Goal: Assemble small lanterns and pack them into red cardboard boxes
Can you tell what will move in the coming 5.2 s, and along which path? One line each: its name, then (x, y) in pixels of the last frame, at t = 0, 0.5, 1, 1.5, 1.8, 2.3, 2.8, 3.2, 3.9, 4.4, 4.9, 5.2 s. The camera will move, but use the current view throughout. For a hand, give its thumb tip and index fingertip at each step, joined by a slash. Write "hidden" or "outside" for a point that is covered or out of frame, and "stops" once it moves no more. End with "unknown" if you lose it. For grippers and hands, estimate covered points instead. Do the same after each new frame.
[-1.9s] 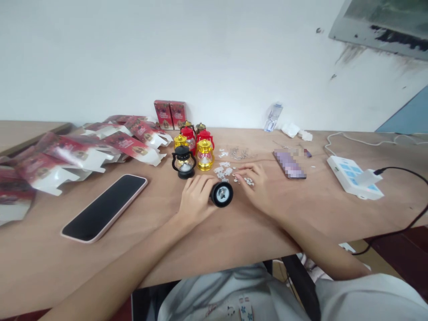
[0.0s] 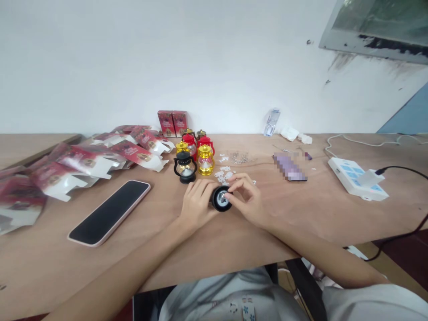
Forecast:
white battery cover: hidden hidden hidden (233, 179) (234, 180) (228, 193) (227, 197) (225, 199) (224, 199) (224, 200) (223, 199) (225, 202)
left hand: (224, 199)/(220, 190) (222, 197)/(219, 185) (220, 194)/(215, 184) (220, 194)/(214, 182) (220, 195)/(215, 183) (223, 195)/(216, 183) (225, 197)/(218, 188) (226, 199)/(220, 190) stops
right hand: (227, 196)/(231, 193) (234, 181)/(230, 178) (227, 188)/(227, 187) (234, 179)/(232, 177) (236, 181)/(237, 180) (231, 197)/(230, 196) (228, 204)/(229, 201) (228, 204)/(228, 206) (227, 205)/(221, 208) (225, 204)/(225, 191) (227, 203)/(226, 199) (223, 207)/(228, 186)

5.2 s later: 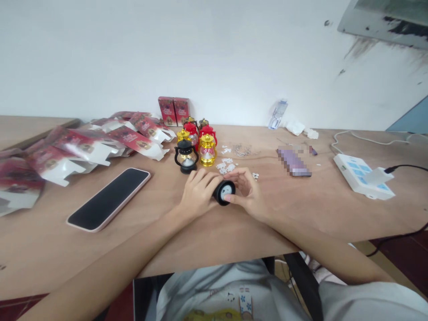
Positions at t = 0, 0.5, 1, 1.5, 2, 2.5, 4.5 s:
left hand: (228, 192)/(224, 181) (221, 189)/(222, 181) (220, 189)/(221, 181) (224, 190)/(221, 182) (221, 190)/(219, 181) stops
right hand: (224, 198)/(230, 178) (220, 207)/(224, 190) (220, 206)/(224, 192) (245, 165)/(243, 161) (226, 152)/(225, 154) (216, 149)/(220, 149) unknown

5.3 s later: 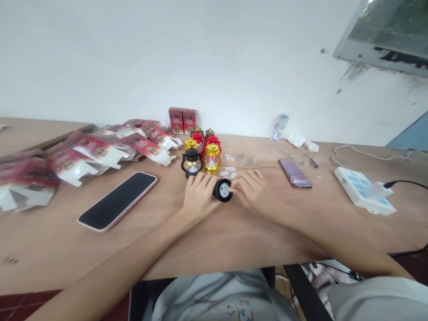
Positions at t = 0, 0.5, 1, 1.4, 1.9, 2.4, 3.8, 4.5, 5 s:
small black lantern: (221, 190) (221, 191) (222, 194) (224, 200) (222, 198) (222, 197) (214, 184) (212, 182) (216, 176)
thin wire lantern handle: hidden hidden hidden hidden hidden hidden (241, 161) (262, 158) (255, 161)
left hand: (223, 192)/(219, 183) (224, 192)/(219, 184) (226, 193)/(221, 186) (230, 198)/(225, 189) (226, 194)/(223, 187) (227, 195)/(224, 187) (219, 188)/(212, 172) (218, 178)/(208, 166) (215, 172)/(203, 172)
right hand: (230, 187)/(235, 190) (230, 189)/(234, 192) (227, 193)/(232, 194) (231, 204)/(238, 197) (231, 197)/(234, 196) (229, 199)/(230, 201) (245, 164)/(242, 165) (264, 146)/(263, 151) (262, 153)/(255, 159)

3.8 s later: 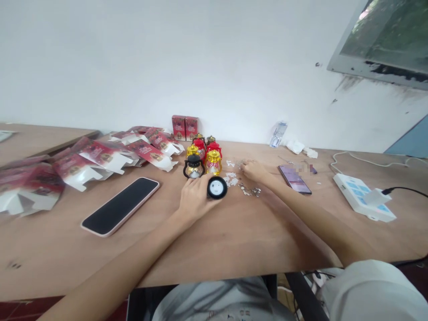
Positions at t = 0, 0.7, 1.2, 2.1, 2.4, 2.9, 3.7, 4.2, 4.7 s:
small black lantern: (215, 189) (214, 187) (217, 182) (219, 183) (219, 181) (221, 182) (222, 182) (223, 183) (226, 184)
thin wire lantern handle: (242, 167) (262, 164) (256, 168) (259, 170) (250, 173) (243, 178) stops
left hand: (221, 193)/(214, 177) (220, 184)/(210, 171) (216, 178)/(205, 177) (219, 179)/(207, 177) (214, 175)/(208, 175) (214, 176)/(211, 175) (216, 177)/(214, 177) (219, 179)/(211, 179) (223, 184)/(212, 179)
right hand: (246, 170)/(243, 171) (264, 153)/(263, 158) (262, 159)/(255, 165) (267, 159)/(261, 166) (257, 162)/(251, 170) (251, 170)/(246, 179) (250, 170)/(245, 177) stops

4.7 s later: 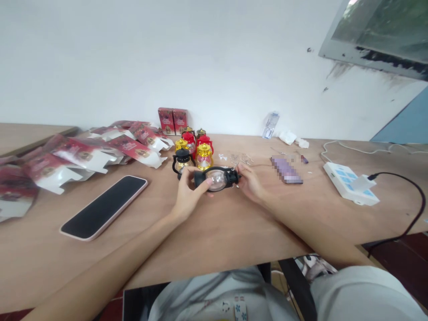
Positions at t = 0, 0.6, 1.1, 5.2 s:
small black lantern: (216, 179) (211, 174) (218, 182) (202, 224)
right hand: (238, 164)/(238, 173) (245, 169)/(237, 170) (225, 185)/(224, 172) unknown

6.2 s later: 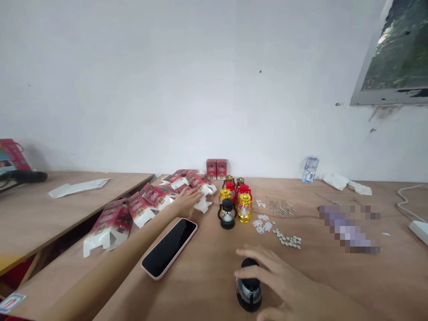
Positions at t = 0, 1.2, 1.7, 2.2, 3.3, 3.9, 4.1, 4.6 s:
red cardboard box: (197, 202) (233, 202) (248, 177) (246, 169) (239, 173) (237, 171) (238, 174) (233, 181)
left hand: (191, 208)/(205, 195) (241, 220)/(251, 173) (242, 176)/(249, 165) (247, 182)/(246, 152) (237, 173)/(241, 165) (253, 182)/(240, 160) (248, 181)/(241, 166) (249, 187)/(248, 174)
right hand: (256, 319)/(238, 281) (255, 188)/(242, 183) (273, 167)/(271, 173) (269, 172)/(269, 168) (256, 182)/(249, 164) (258, 174)/(249, 158) (262, 175)/(255, 165) (251, 182)/(245, 167)

